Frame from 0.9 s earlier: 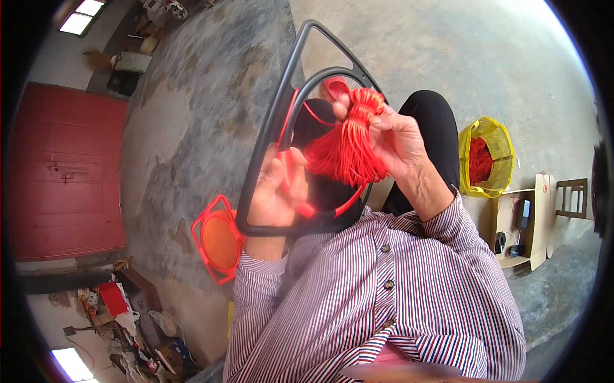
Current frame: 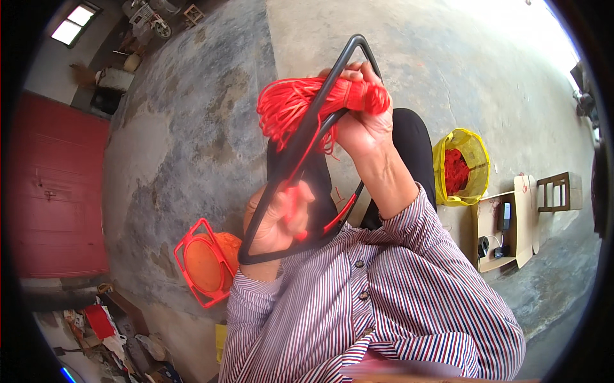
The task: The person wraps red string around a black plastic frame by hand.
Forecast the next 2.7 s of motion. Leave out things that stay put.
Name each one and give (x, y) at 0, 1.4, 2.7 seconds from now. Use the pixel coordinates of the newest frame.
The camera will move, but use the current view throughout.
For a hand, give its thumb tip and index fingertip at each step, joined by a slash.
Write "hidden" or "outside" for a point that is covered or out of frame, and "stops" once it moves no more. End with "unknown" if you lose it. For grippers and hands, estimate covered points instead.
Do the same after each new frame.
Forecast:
black plastic frame: (315, 168) (260, 182) (290, 172)
bundle of red string: (319, 105) (381, 175) (265, 170)
left hand: (274, 196)/(298, 188) (217, 179)/(243, 171) (234, 181)/(280, 159)
right hand: (373, 66)/(351, 61) (391, 137)/(358, 139) (293, 192)/(294, 163)

